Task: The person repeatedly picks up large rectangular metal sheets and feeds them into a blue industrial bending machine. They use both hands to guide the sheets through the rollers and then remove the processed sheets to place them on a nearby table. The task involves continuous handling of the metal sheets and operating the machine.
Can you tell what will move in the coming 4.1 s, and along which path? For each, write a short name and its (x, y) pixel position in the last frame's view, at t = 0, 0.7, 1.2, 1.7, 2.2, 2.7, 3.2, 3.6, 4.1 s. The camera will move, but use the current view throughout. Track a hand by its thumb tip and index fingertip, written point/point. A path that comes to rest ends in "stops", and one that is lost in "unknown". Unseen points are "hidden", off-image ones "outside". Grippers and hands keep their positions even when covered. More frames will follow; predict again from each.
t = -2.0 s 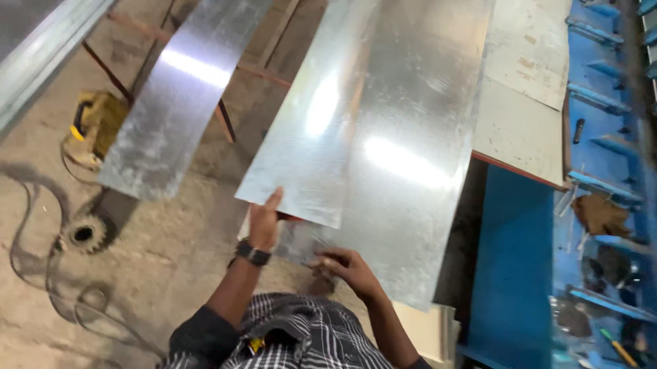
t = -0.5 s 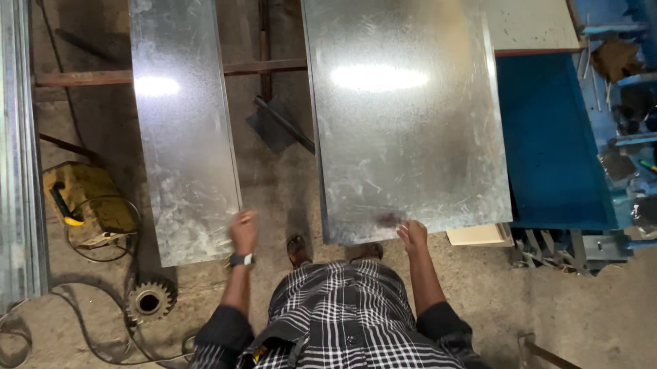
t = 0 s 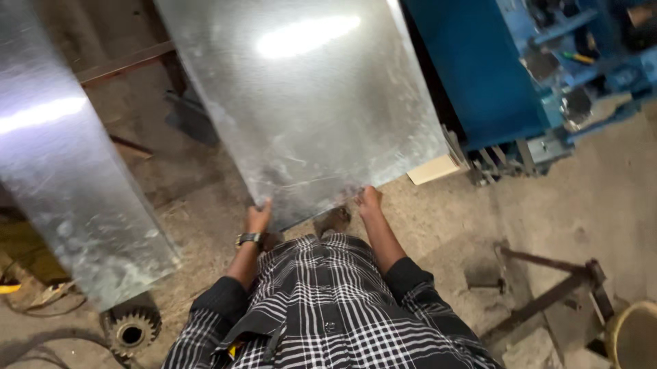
large galvanized metal sheet: (306, 92) (298, 66) (341, 32) (339, 23) (367, 23) (380, 14) outside outside outside
left hand: (271, 195)/(260, 206) (238, 188)/(242, 200) (217, 147)/(222, 163) (276, 168)/(282, 176) (313, 180)/(319, 189) (325, 163)/(330, 176) (378, 145)/(382, 163) (428, 123)/(430, 140) (484, 97)/(479, 113)
right hand: (361, 181)/(360, 182) (397, 155)/(396, 160) (437, 141)/(435, 153) (499, 100)/(494, 118) (524, 107)/(515, 121) (528, 106)/(521, 122) (523, 126)/(518, 137) (530, 150)/(523, 157) (513, 154)/(515, 161)

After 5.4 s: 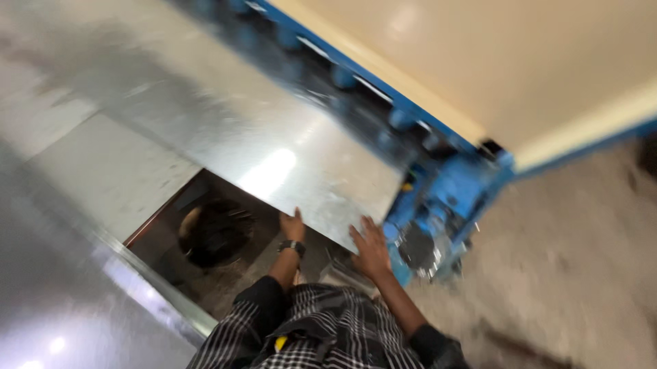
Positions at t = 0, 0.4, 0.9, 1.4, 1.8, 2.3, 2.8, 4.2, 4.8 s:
large galvanized metal sheet: (226, 113) (255, 119) (277, 115) (288, 123) (265, 125) (303, 130) (285, 126) (288, 104) (292, 96)
left hand: (297, 200)/(288, 197) (307, 205)/(304, 211) (299, 214)/(292, 219) (345, 216)/(344, 219) (348, 222)/(350, 227) (339, 234)/(340, 232) outside/(155, 368) (335, 197)/(331, 208) (302, 163)/(298, 174)
right hand: (354, 254)/(351, 226) (355, 255)/(356, 229) (356, 250)/(358, 224) (373, 243)/(367, 219) (374, 245)/(369, 217) (371, 265)/(368, 238) (335, 276)/(334, 242) (376, 239)/(362, 207) (377, 218)/(362, 192)

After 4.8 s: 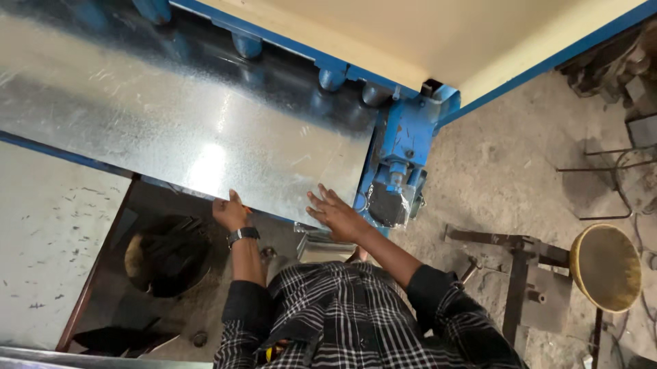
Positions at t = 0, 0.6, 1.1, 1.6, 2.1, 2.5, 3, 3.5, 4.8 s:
large galvanized metal sheet: (190, 118) (188, 115) (198, 127) (189, 120) (176, 112) (180, 114) (184, 119) (190, 115) (171, 107)
left hand: (232, 186)/(230, 199) (235, 175)/(231, 188) (233, 185)/(235, 191) (236, 188)/(235, 186) (271, 184)/(263, 180) (272, 186)/(268, 189) (267, 183)/(267, 191) (269, 185)/(270, 195) (273, 165)/(256, 136)
right hand: (329, 226)/(306, 205) (330, 218)/(329, 190) (308, 213)/(330, 191) (315, 210)/(323, 205) (345, 203)/(349, 205) (343, 200)/(348, 204) stops

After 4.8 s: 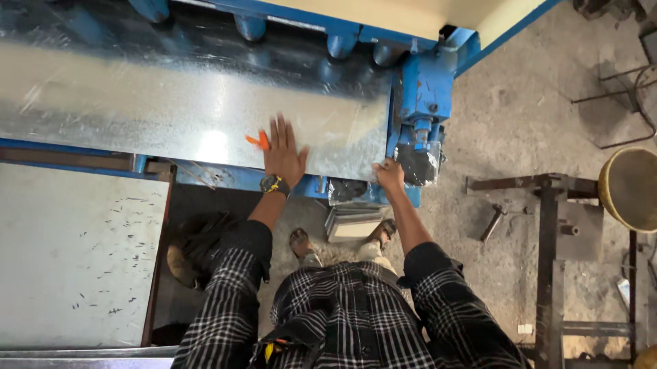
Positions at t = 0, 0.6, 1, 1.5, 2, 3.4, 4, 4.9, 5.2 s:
large galvanized metal sheet: (195, 100) (181, 90) (176, 92) (172, 90) (174, 93) (172, 94) (178, 93) (191, 61) (186, 58)
left hand: (306, 143)/(284, 116) (329, 179)/(316, 147) (327, 178)/(315, 146) (327, 177)/(314, 147) (331, 173)/(314, 147) (326, 175)/(313, 147) (326, 175)/(314, 151) (330, 124)/(321, 106) (336, 116)/(319, 100)
right hand: (374, 165)/(378, 169) (371, 162)/(378, 169) (371, 170)/(367, 160) (365, 183)/(366, 165) (360, 182)/(367, 166) (361, 183)/(367, 166) (365, 181)/(368, 166) (374, 131)/(376, 134) (361, 113)/(349, 120)

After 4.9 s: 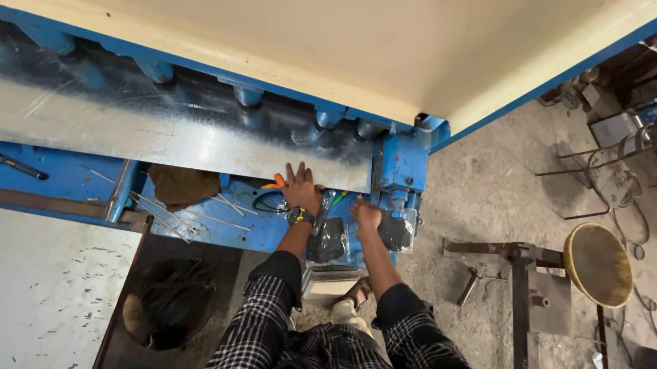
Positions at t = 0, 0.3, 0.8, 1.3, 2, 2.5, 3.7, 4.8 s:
large galvanized metal sheet: (185, 125) (181, 122) (186, 111) (186, 109) (195, 114) (200, 115) (217, 120) (234, 128)
left hand: (315, 186)/(307, 169) (320, 179)/(305, 164) (320, 173)/(307, 158) (322, 168)/(295, 168) (320, 165)/(297, 167) (319, 165)/(298, 167) (321, 165)/(300, 165) (314, 161)/(305, 165)
right hand: (356, 193)/(358, 195) (344, 175)/(333, 180) (336, 169)/(330, 175) (331, 163)/(327, 172) (332, 162)/(326, 169) (330, 162)/(327, 168) (331, 163)/(326, 171) (332, 163)/(327, 177)

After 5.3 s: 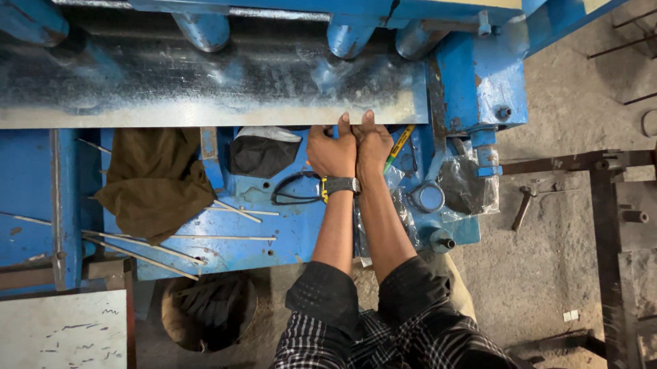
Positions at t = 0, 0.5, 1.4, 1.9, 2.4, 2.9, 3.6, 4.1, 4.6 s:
large galvanized metal sheet: (210, 82) (212, 81) (138, 82) (140, 88) (140, 82) (144, 82) (142, 86) stops
left hand: (346, 115)/(331, 125) (345, 114)/(331, 128) (340, 140)/(320, 141) (348, 171)/(320, 150) (349, 165)/(313, 148) (350, 163)/(312, 148) stops
right hand: (370, 111)/(358, 128) (369, 111)/(358, 126) (360, 111)/(351, 125) (361, 111)/(352, 123) (358, 115)/(351, 128) (357, 112)/(350, 126) stops

